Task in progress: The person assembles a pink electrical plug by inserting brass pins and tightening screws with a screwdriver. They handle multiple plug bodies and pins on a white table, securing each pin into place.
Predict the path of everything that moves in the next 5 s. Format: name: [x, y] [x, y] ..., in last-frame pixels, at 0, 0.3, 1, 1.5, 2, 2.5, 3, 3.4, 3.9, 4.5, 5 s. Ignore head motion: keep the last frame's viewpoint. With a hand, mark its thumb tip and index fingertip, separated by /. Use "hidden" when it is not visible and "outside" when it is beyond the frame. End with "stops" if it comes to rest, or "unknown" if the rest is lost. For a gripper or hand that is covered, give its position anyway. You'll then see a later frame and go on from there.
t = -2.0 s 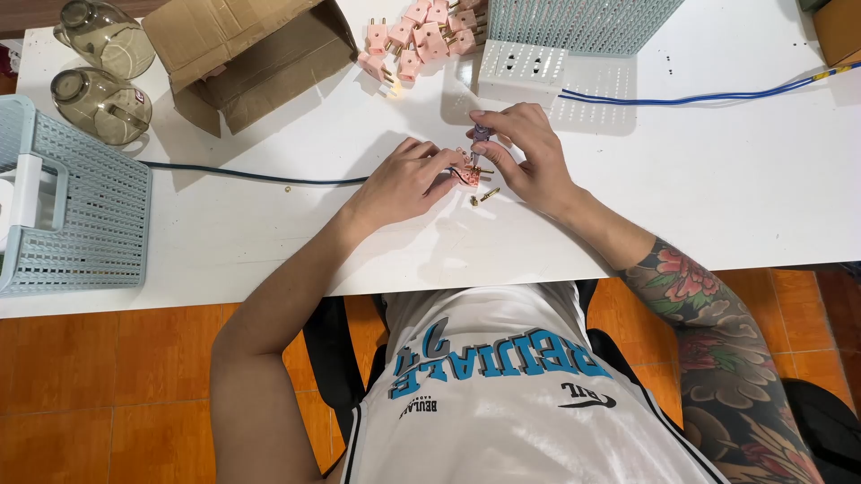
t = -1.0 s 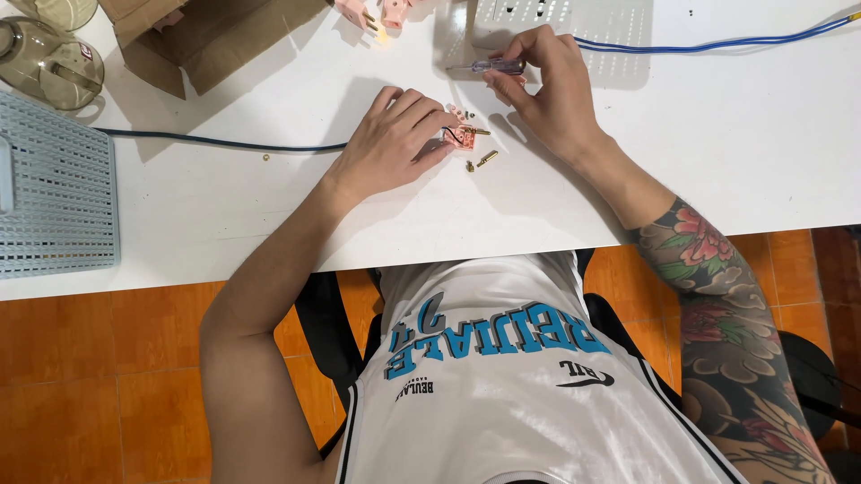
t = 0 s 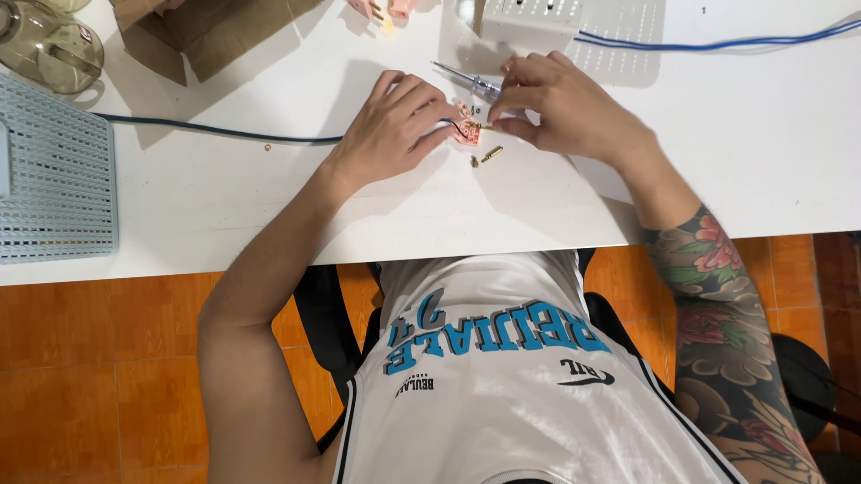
small brass screw terminal: [475, 161] [475, 161] [475, 129] [468, 119] [461, 125] [460, 129] [464, 123] [464, 122] [463, 120] [463, 118] [472, 124]
left hand: [455, 125]/[453, 115] [473, 166]/[479, 147] [467, 135]/[465, 133] [461, 127]/[461, 120] [464, 131]/[468, 108] [466, 137]/[465, 105] [468, 129]/[469, 114] [463, 122]/[476, 109] [462, 120]/[478, 99] [461, 119]/[459, 104] [454, 131]/[462, 119]
right hand: [496, 128]/[493, 119] [500, 160]/[494, 151] [475, 139]/[478, 126] [466, 127]/[470, 115] [466, 130]/[470, 126] [464, 138]/[464, 130] [465, 131]/[464, 125] [465, 129]/[466, 122] [466, 127]/[472, 116] [465, 118]/[468, 110] [480, 123]/[479, 113]

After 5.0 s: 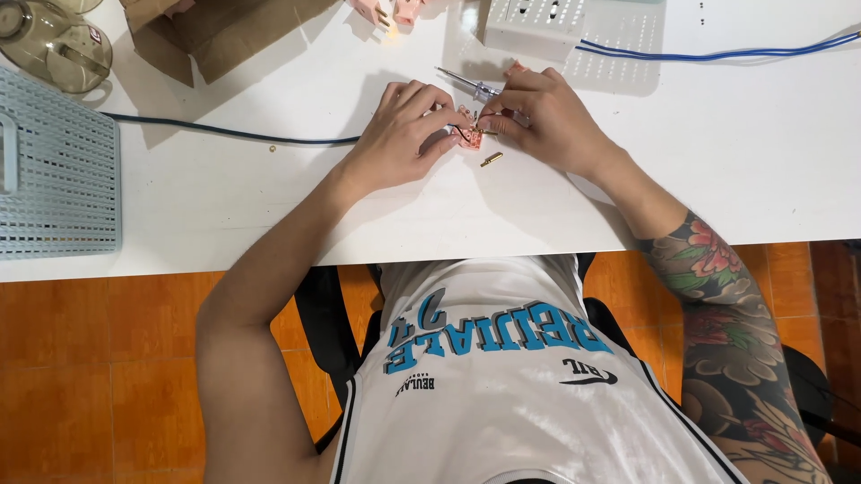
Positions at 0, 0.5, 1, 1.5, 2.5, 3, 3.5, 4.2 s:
brass plug pin: [491, 159] [491, 159] [491, 159] [491, 159] [491, 159] [486, 160] [486, 145] [480, 131]
right hand: [483, 128]/[482, 118] [481, 137]/[484, 134] [476, 137]/[483, 133] [472, 128]/[480, 129] [477, 148]/[482, 129] [484, 171]/[486, 155] [485, 154]/[494, 148] [491, 139]/[486, 133]

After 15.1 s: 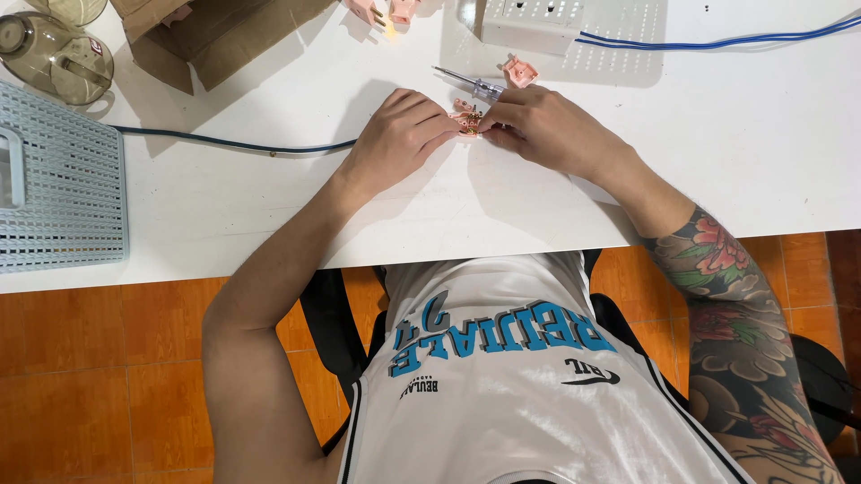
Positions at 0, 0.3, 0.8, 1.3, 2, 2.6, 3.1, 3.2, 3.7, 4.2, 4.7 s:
right hand: [487, 136]/[483, 129] [484, 135]/[474, 130] [483, 136]/[479, 133] [481, 137]/[477, 133] [482, 135]/[474, 130] [482, 136]/[478, 130] [482, 135]/[477, 130] [481, 136]/[476, 131] [480, 137]/[472, 133] [492, 103]/[490, 94] [507, 87]/[512, 75]

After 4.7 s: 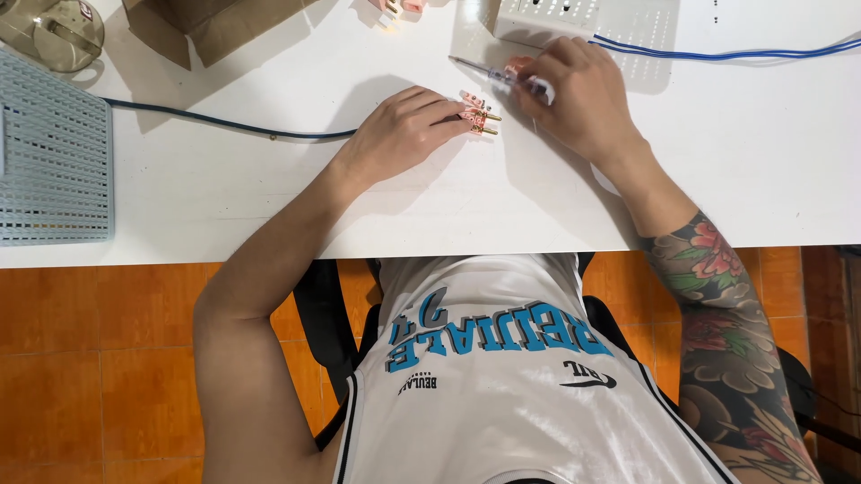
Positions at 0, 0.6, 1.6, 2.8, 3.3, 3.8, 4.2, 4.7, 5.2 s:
clear-handled screwdriver: [503, 78] [520, 86] [498, 93] [497, 98] [491, 102] [491, 105] [492, 104] [491, 104] [493, 94]
right hand: [517, 85]/[523, 73] [537, 85]/[516, 54] [491, 95]/[493, 75] [505, 99]/[488, 69] [492, 106]/[482, 82] [487, 108]/[476, 78] [485, 112]/[479, 78] [486, 113]/[476, 76] [493, 101]/[487, 68]

